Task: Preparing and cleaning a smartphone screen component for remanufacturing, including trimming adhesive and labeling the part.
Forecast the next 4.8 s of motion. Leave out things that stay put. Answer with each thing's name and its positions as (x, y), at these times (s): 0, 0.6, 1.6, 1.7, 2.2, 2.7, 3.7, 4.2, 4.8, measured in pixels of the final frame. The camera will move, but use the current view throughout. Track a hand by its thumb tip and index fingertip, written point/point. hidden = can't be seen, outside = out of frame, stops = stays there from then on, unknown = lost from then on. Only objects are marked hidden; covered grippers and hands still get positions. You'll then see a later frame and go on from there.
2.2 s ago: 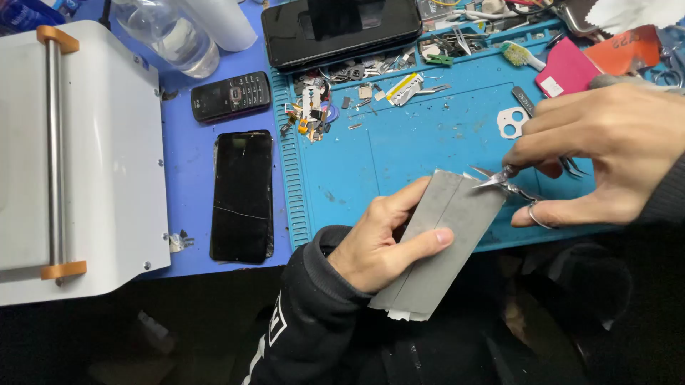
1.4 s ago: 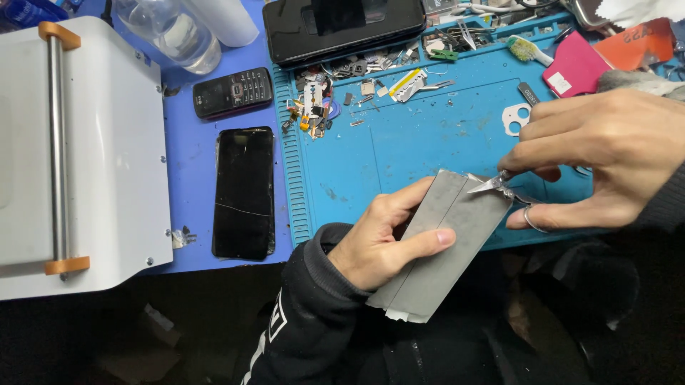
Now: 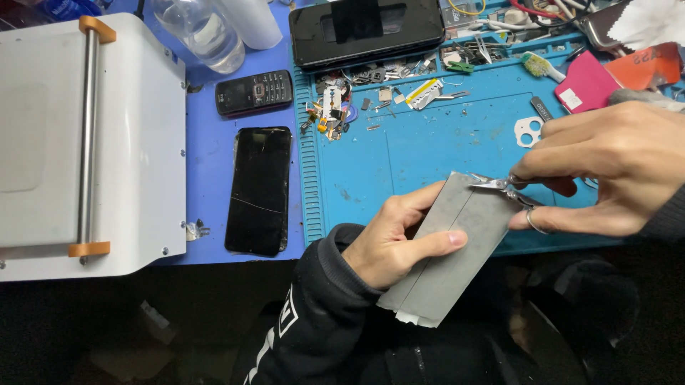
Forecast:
tape-covered phone screen panel: (448, 250) (447, 251) (450, 258) (450, 258) (453, 265) (450, 234) (443, 231) stops
small silver scissors: (505, 187) (498, 187) (504, 193) (504, 193) (517, 194) (545, 131) (522, 264) (529, 182) (517, 175)
left hand: (460, 238)/(478, 195) (465, 242)/(489, 197) (472, 251)/(492, 206) (471, 252)/(493, 208) (472, 258)/(494, 218) (465, 210)/(472, 183) (461, 266)/(490, 247) (430, 248)/(447, 239) (459, 239)/(488, 219)
right hand: (524, 228)/(516, 184) (514, 225)/(513, 181) (526, 228)/(518, 184) (527, 228)/(519, 185) (561, 226)/(539, 190) (561, 177)/(558, 128) (536, 294)/(512, 249) (553, 222)/(522, 174) (488, 230)/(472, 208)

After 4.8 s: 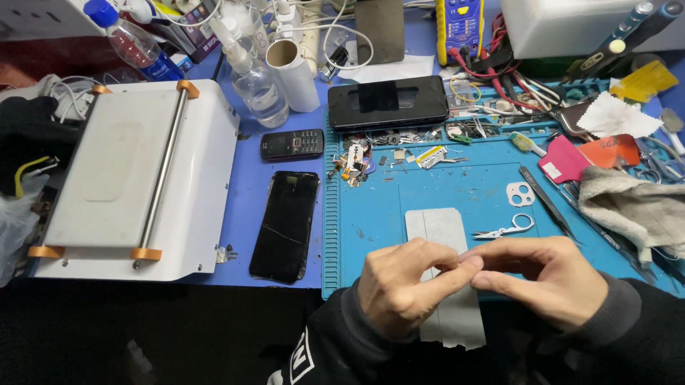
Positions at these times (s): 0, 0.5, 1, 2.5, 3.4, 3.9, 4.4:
tape-covered phone screen panel: (444, 276) (444, 276) (444, 276) (444, 276) (444, 276) (444, 276) (434, 297)
left hand: (455, 281)/(477, 264) (462, 279)/(496, 264) (470, 324)/(478, 312) (317, 349)/(299, 357) (309, 329)/(311, 320) (369, 319)/(399, 321) (419, 334)/(419, 348)
right hand: (483, 283)/(468, 263) (495, 274)/(482, 265) (494, 315)/(491, 309) (592, 264)/(585, 275) unknown

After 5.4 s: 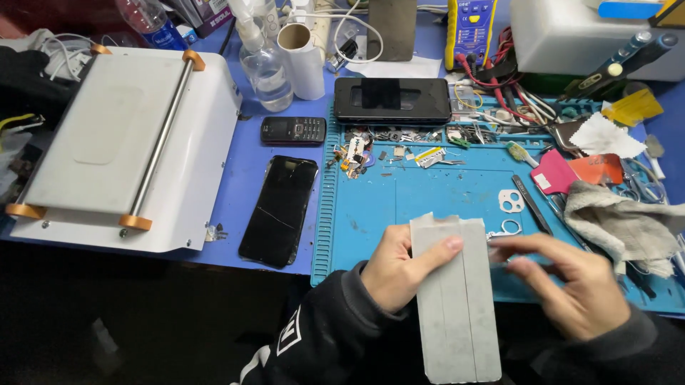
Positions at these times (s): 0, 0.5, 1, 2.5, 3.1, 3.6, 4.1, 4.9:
tape-covered phone screen panel: (455, 299) (440, 291) (439, 293) (436, 289) (435, 294) stops
small silver scissors: (503, 232) (503, 232) (525, 234) (483, 240) (489, 246) (502, 242) (488, 246) (487, 244)
left hand: (455, 245)/(469, 244) (432, 233)/(450, 237) (434, 231)/(451, 234) (442, 240)/(457, 237) (444, 244)/(461, 241) (451, 249)/(463, 244) stops
right hand: (506, 274)/(499, 250) (539, 266)/(505, 232) (533, 256)/(525, 227) (480, 275)/(491, 239) (499, 281)/(502, 246) (514, 278)/(516, 240) (496, 289)/(501, 245) (496, 287)/(498, 246)

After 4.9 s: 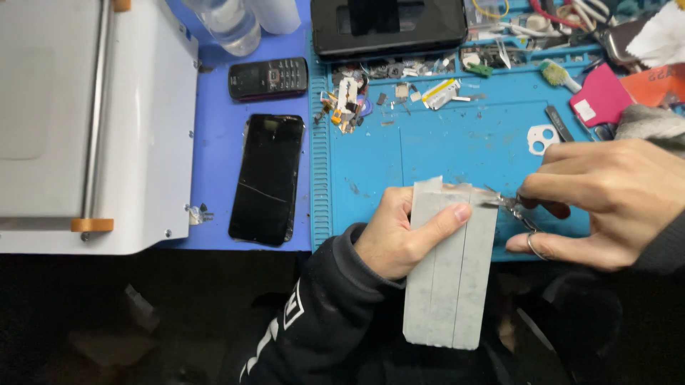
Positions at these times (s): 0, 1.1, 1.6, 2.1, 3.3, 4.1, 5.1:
tape-covered phone screen panel: (449, 265) (455, 280) (456, 281) (458, 281) (454, 270) stops
small strip of grey tape: hidden hidden hidden hidden (480, 204) (479, 199) (464, 195)
left hand: (464, 215)/(479, 207) (479, 230)/(489, 217) (484, 234)/(494, 222) (483, 233)/(493, 223) (483, 229)/(487, 219) stops
right hand: (520, 250)/(523, 202) (543, 248)/(554, 211) (543, 251)/(537, 212) (544, 249)/(544, 213) (544, 238)/(528, 196) (538, 243)/(530, 200) (533, 240)/(525, 207)

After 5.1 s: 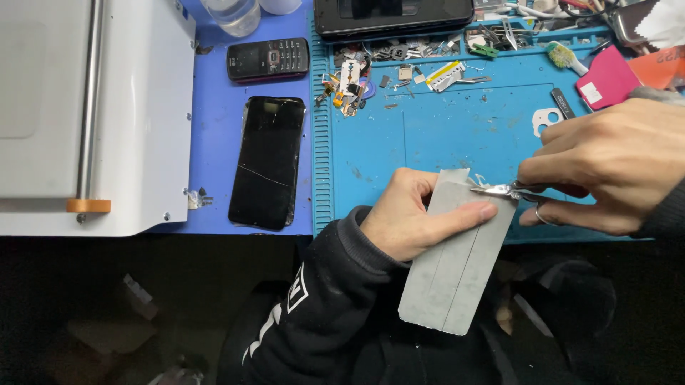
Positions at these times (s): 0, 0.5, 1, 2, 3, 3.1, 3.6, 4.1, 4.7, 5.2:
tape-covered phone screen panel: (457, 256) (457, 257) (457, 257) (461, 247) (462, 269) (462, 269) (461, 261) stops
small silver scissors: (513, 191) (505, 196) (502, 194) (507, 182) (519, 200) (518, 200) (517, 192) (527, 173) (516, 201) (515, 200)
small strip of grey tape: (469, 178) (469, 181) (474, 180) (488, 163) (511, 183) (509, 183) (497, 177) (508, 157) (504, 186) (503, 185)
left hand: (488, 214)/(493, 202) (488, 217)/(495, 205) (488, 218)/(497, 205) (481, 208)/(489, 197) (489, 232)/(501, 205) (489, 231)/(501, 204) (485, 224)/(492, 215) (485, 227)/(491, 216) (485, 229)/(494, 209) (484, 230)/(495, 211)
right hand: (538, 223)/(530, 191) (531, 227)/(526, 194) (526, 229)/(518, 191) (530, 218)/(532, 173) (540, 237)/(532, 192) (540, 237)/(532, 190) (543, 228)/(533, 189) (552, 210)/(557, 175) (545, 239)/(540, 199) (543, 238)/(536, 196)

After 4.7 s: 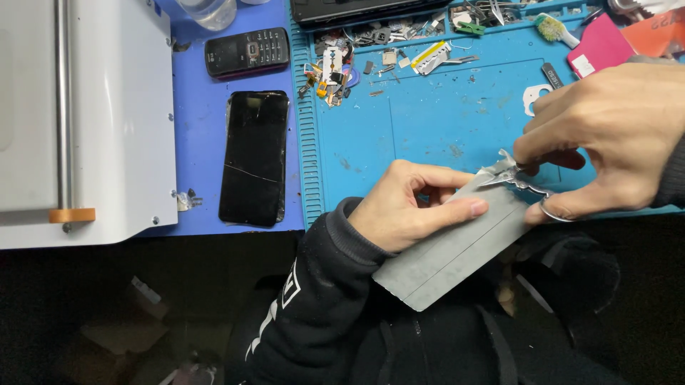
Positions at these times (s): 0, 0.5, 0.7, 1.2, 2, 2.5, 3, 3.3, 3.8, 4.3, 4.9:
tape-covered phone screen panel: (454, 242) (454, 244) (454, 244) (457, 245) (464, 228) (459, 192) stops
small silver scissors: (513, 179) (511, 178) (509, 179) (513, 174) (544, 133) (519, 174) (493, 198) (534, 139) (567, 122) stops
small strip of grey tape: (500, 164) (499, 163) (497, 163) (501, 162) (532, 109) (502, 157) hidden hidden hidden hidden hidden
left hand: (480, 209)/(489, 188) (479, 210)/(490, 190) (482, 211)/(492, 191) (482, 208)/(491, 191) (477, 190)/(483, 174) (412, 179)/(373, 115) (479, 190)/(482, 178) (425, 169)/(429, 158) (472, 172)/(469, 146) (469, 171)/(497, 119) (461, 173)/(466, 159)
right hand: (544, 216)/(537, 175) (541, 215)/(533, 172) (540, 214)/(532, 173) (548, 205)/(545, 169) (568, 173)/(573, 135) (536, 206)/(534, 162) (507, 216)/(503, 177) (550, 172)/(540, 123) (502, 174)/(498, 142) (499, 153)/(508, 119) (488, 176)/(488, 147)

